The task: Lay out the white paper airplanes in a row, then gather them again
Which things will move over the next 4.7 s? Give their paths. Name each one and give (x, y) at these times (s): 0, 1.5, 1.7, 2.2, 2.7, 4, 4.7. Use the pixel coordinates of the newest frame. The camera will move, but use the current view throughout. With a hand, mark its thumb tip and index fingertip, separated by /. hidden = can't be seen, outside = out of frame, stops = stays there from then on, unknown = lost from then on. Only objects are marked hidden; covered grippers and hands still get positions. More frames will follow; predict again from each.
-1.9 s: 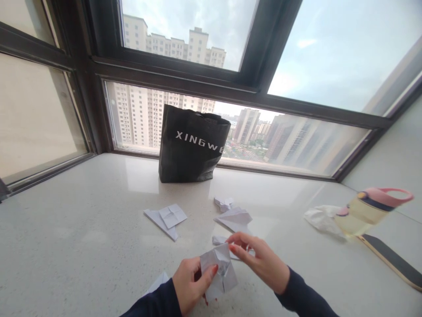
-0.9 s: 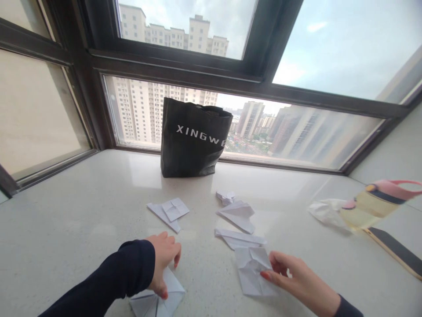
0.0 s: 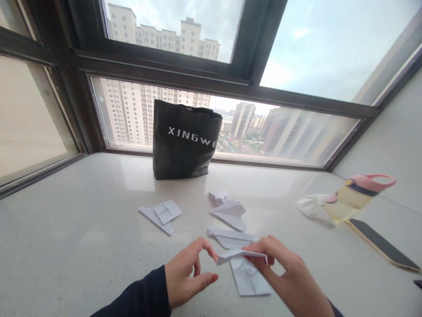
square folded white paper: (241, 256) (248, 273) (247, 276) (247, 276) hidden hidden hidden
square folded white paper: (167, 211) (167, 211) (168, 211) (211, 224) (253, 270) (255, 275) (255, 275)
white paper airplane: (155, 219) (155, 219) (155, 219) (155, 219) (155, 219) (184, 214) (235, 233)
left hand: (216, 276)/(212, 262) (180, 247)/(196, 238) (174, 234)/(181, 223) (193, 250)/(206, 237) (213, 287)/(215, 290) (181, 216)/(185, 221) (213, 230)/(217, 216)
right hand: (248, 256)/(243, 259) (278, 288)/(253, 276) (277, 272)/(254, 262) (238, 247)/(228, 229) (261, 263)/(255, 238) (262, 262)/(253, 244) (253, 225)/(257, 221)

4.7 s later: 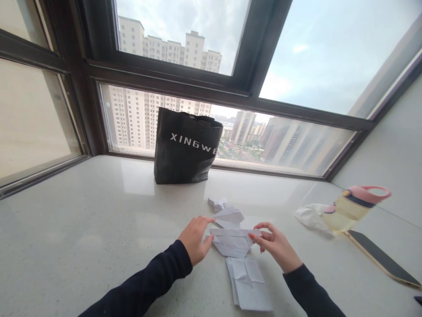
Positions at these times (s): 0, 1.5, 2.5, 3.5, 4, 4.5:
left hand: (211, 237)/(216, 222) (220, 244)/(226, 231) (225, 259)/(238, 245) (255, 302)/(259, 273) (180, 260)/(187, 238) (177, 261)/(186, 235)
right hand: (251, 233)/(256, 229) (244, 243)/(245, 241) (249, 234)/(251, 226) (255, 224)/(252, 218) (178, 284)/(176, 248) (179, 267)/(175, 253)

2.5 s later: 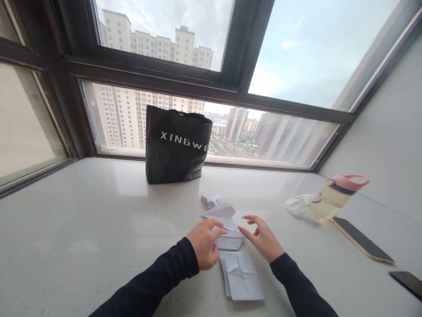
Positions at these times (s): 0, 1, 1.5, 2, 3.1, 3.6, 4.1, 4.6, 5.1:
left hand: (217, 253)/(230, 239) (247, 292)/(251, 264) (175, 259)/(181, 236) (172, 259)/(179, 233) (176, 256)/(177, 236) stops
right hand: (241, 228)/(243, 220) (246, 218)/(243, 212) (173, 282)/(169, 247) (173, 266)/(169, 252) (159, 302)/(165, 249) (156, 304)/(165, 248) stops

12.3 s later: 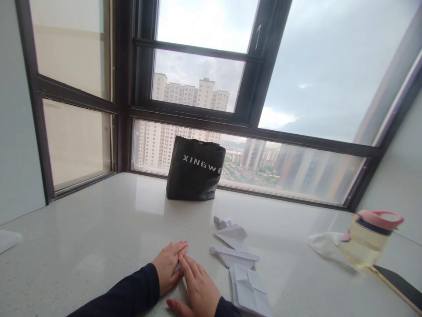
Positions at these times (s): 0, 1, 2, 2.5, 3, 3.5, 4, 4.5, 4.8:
white paper airplane: (232, 236) (232, 236) (216, 238) (208, 239) hidden hidden hidden hidden hidden
small folded white paper pieces: (224, 222) (224, 222) (225, 223) (227, 224) (227, 224) (227, 224) (222, 225) (193, 237) (195, 235)

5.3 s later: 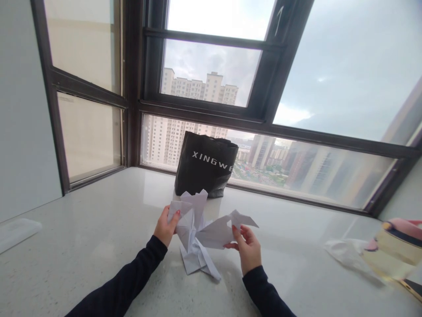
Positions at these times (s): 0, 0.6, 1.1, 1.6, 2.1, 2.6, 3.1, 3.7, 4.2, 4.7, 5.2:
left hand: (180, 213)/(179, 210) (183, 223)/(181, 208) (197, 236)/(197, 222) (199, 236)/(202, 229) (219, 303)/(235, 263) (193, 227)/(188, 209) (188, 224)/(185, 207) (190, 274)/(199, 228) (222, 293)/(225, 267) (199, 270)/(200, 250) (164, 266)/(169, 244)
right hand: (234, 229)/(235, 227) (218, 239)/(216, 229) (217, 244)/(207, 238) (216, 250)/(212, 230) (220, 237)/(219, 231) (227, 233)/(222, 222) (224, 232)/(221, 236) (213, 241)/(208, 231) (223, 235)/(216, 228) (208, 225)/(207, 219) (177, 223)/(178, 219)

